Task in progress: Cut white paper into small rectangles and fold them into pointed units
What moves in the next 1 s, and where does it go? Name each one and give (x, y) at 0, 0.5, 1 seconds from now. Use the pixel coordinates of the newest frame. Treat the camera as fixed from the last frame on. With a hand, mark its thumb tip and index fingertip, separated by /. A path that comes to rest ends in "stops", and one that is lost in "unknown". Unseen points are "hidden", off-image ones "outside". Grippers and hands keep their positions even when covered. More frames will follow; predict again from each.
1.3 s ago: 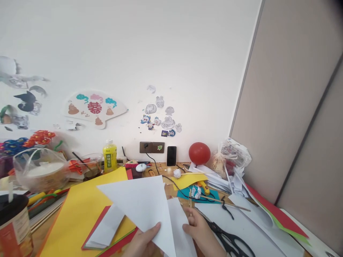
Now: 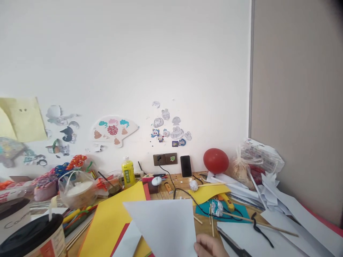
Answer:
white paper sheet: hidden (170, 239) (178, 250)

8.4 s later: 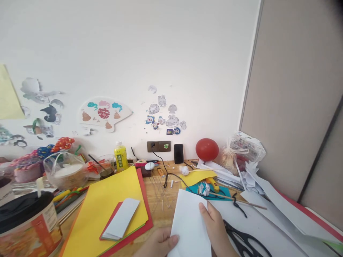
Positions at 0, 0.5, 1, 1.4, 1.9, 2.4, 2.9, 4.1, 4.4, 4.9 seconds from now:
white paper sheet: (190, 228) (194, 222) (180, 205) (180, 205) (176, 199) (174, 199) (173, 198) (176, 201) (175, 201) (171, 210)
left hand: (182, 238)/(187, 249) (183, 235)/(183, 245) (178, 226)/(176, 231) (176, 226)/(174, 236) (176, 220)/(171, 226) (174, 221)/(170, 228) (177, 221)/(173, 228) (170, 219)/(173, 232) (167, 217)/(170, 235) (164, 211)/(169, 225)
right hand: (199, 200)/(194, 198) (209, 190)/(203, 191) (189, 209)/(183, 204) (189, 208)/(182, 204) (186, 219)/(186, 225) (186, 219)/(189, 222) (182, 221)/(183, 223) (187, 218)/(185, 222) (185, 223)/(184, 228) (183, 236)/(182, 239)

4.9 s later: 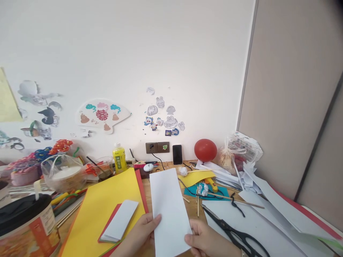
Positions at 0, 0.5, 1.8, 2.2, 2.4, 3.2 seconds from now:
white paper sheet: (169, 211) (163, 219) (162, 209) (166, 209) (165, 201) (171, 206)
right hand: (182, 237)/(181, 240) (184, 256)/outside outside/(167, 222) (177, 232)/(173, 225) (183, 218)/(183, 223) (186, 223)/(181, 205)

